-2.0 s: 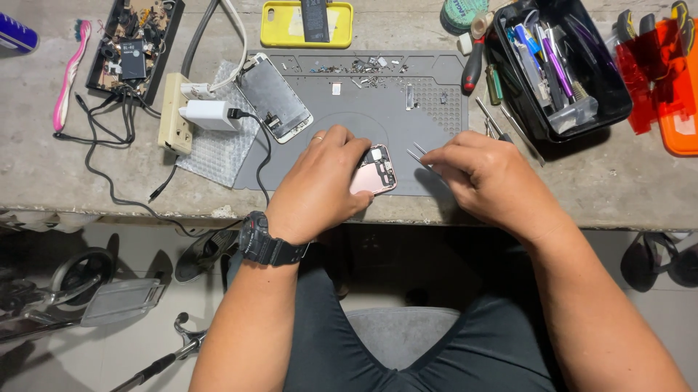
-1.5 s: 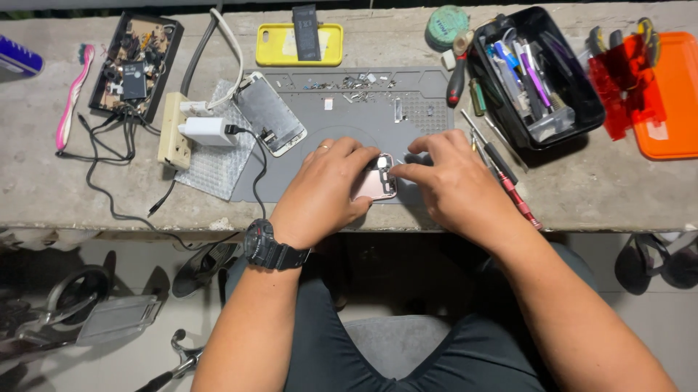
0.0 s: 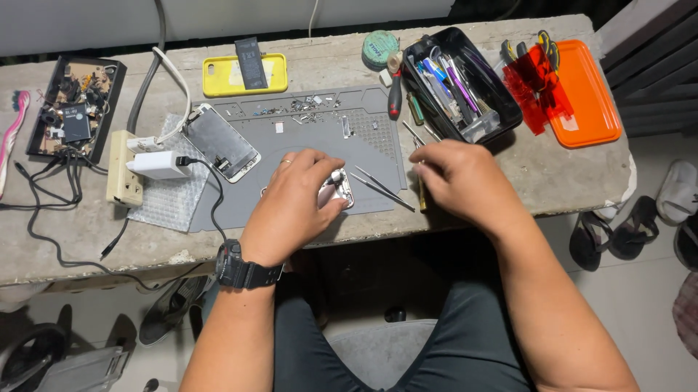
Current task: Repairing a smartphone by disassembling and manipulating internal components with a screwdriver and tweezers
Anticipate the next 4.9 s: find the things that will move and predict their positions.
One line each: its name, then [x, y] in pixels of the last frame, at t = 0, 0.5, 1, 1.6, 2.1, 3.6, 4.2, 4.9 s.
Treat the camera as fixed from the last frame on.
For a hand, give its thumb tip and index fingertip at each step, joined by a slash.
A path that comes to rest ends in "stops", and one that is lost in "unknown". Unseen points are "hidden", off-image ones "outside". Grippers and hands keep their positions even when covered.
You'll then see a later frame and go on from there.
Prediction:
opened pink smartphone body: [316, 194] [302, 200] [302, 200] [302, 200] [313, 194] [315, 193] [278, 196] [278, 196]
metal tweezers: [384, 188] [387, 192] [376, 180] [411, 154] hidden hidden hidden hidden
gold precision screwdriver: [421, 183] [420, 164] [391, 177] [427, 152] [387, 163] [375, 159] [368, 146] [355, 138]
left hand: [339, 204]/[342, 167] [368, 195]/[372, 181] [410, 235]/[357, 176] [405, 231]/[355, 169] [334, 210]/[321, 180] [332, 212]/[325, 172] [309, 215]/[313, 210] [261, 278]/[280, 282]
right hand: [423, 169]/[410, 161] [422, 170]/[427, 138] [385, 191]/[383, 171] [418, 169]/[427, 150] [387, 168]/[384, 150] [368, 169]/[367, 146] [359, 156]/[362, 133] [349, 146]/[353, 115]

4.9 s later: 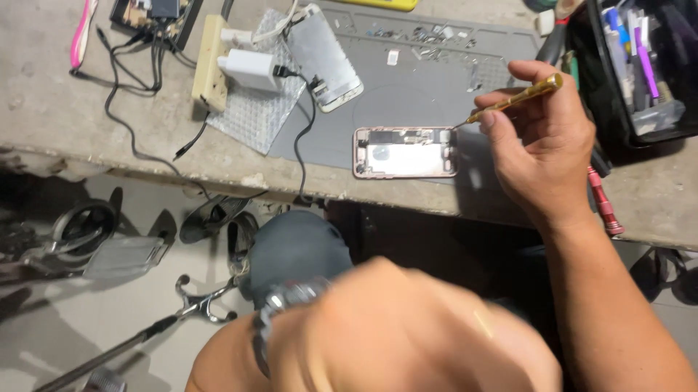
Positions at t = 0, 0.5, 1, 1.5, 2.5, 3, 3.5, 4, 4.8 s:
gold precision screwdriver: [510, 101] [523, 106] [511, 108] [504, 112] [489, 111] [468, 117] [483, 110] [488, 110] [500, 107]
left hand: [466, 291]/[470, 294] [433, 184]/[430, 131] [428, 185]/[432, 149] [427, 184]/[431, 148] [426, 184]/[430, 150] [423, 180]/[429, 147] [425, 184]/[428, 148] stops
right hand: [490, 110]/[516, 69] [504, 118]/[558, 56] [492, 121]/[536, 66] [483, 125]/[523, 71] [460, 116]/[485, 89] [469, 124]/[455, 87] [473, 114]/[491, 65] [490, 110]/[506, 64] [500, 112]/[535, 52]

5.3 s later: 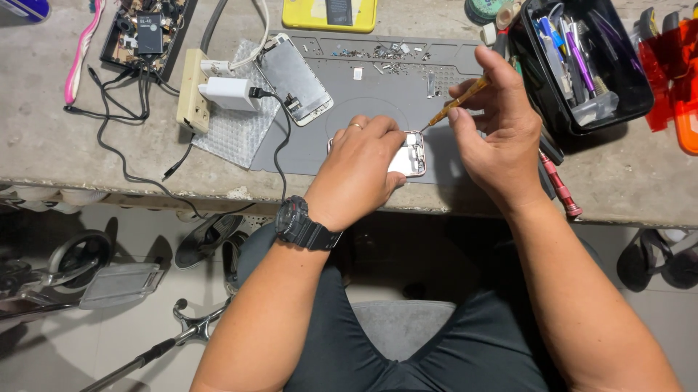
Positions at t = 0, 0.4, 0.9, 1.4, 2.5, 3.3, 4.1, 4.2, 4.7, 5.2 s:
gold precision screwdriver: [455, 103] [451, 104] [456, 98] [488, 84] [448, 124] [441, 125] [437, 127] [438, 126] [442, 125] [446, 123]
right hand: [456, 111]/[482, 52] [431, 119]/[464, 63] [432, 115]/[441, 94] [473, 106]/[477, 79] [435, 140]/[463, 87] [424, 133]/[438, 96] [431, 134]/[429, 102] [436, 130]/[435, 91] [441, 127]/[447, 89] [437, 128]/[452, 92]

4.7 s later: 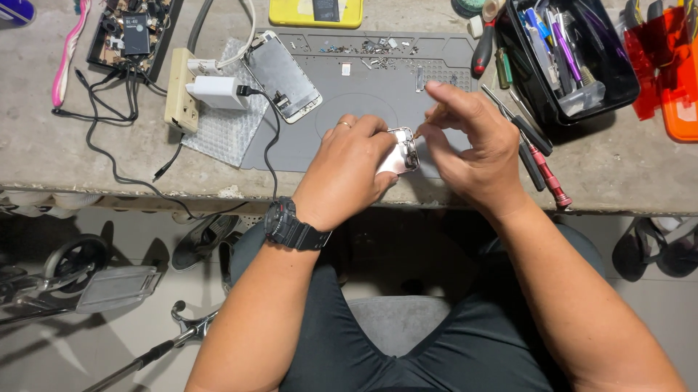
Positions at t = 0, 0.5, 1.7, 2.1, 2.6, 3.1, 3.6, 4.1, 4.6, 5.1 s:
gold precision screwdriver: [430, 119] [432, 116] [486, 124] [447, 122] [434, 122] [427, 126] [414, 132] [419, 129] [429, 124] [464, 125]
right hand: [430, 121]/[434, 82] [426, 122]/[439, 85] [477, 120]/[503, 95] [439, 130]/[445, 94] [424, 125]/[441, 82] [419, 129]/[430, 91] [413, 136]/[406, 102] [426, 128]/[420, 90] [425, 126]/[436, 85] [450, 117]/[466, 104]

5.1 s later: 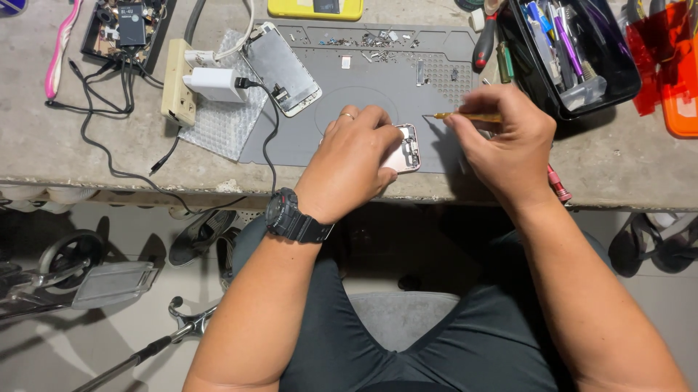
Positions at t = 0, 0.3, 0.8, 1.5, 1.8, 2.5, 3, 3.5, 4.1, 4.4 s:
gold precision screwdriver: [466, 117] [454, 135] stops
right hand: [451, 110]/[467, 96] [453, 141]/[453, 135] [504, 116]/[495, 112] [485, 120]/[485, 98] [441, 156]/[428, 147] [443, 152]/[432, 153] [440, 156]/[428, 150] [439, 153]/[429, 151] stops

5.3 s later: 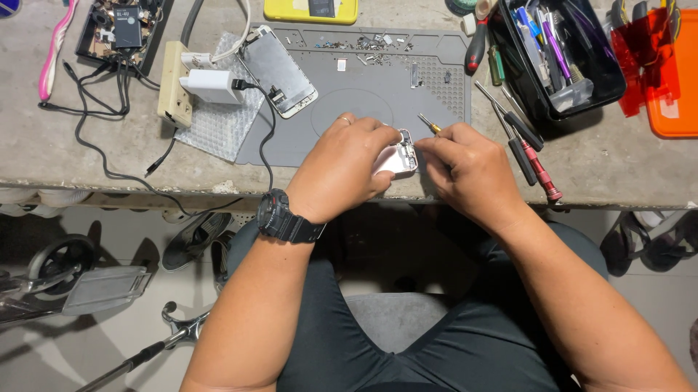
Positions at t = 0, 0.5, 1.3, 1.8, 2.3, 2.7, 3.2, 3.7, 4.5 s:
left hand: [387, 176]/[394, 143] [386, 177]/[392, 146] [385, 178]/[391, 147] [384, 178]/[390, 146] [383, 179]/[391, 147] [384, 178]/[389, 149] [383, 177]/[388, 152] [387, 176]/[392, 134] [380, 176]/[396, 122]
right hand: [428, 154]/[418, 150] [430, 153]/[419, 151] [432, 155]/[421, 150] [430, 155]/[420, 151] [429, 153]/[419, 150] [430, 150]/[420, 150] [430, 151]/[420, 150] [433, 149]/[424, 146] [442, 148]/[430, 142]

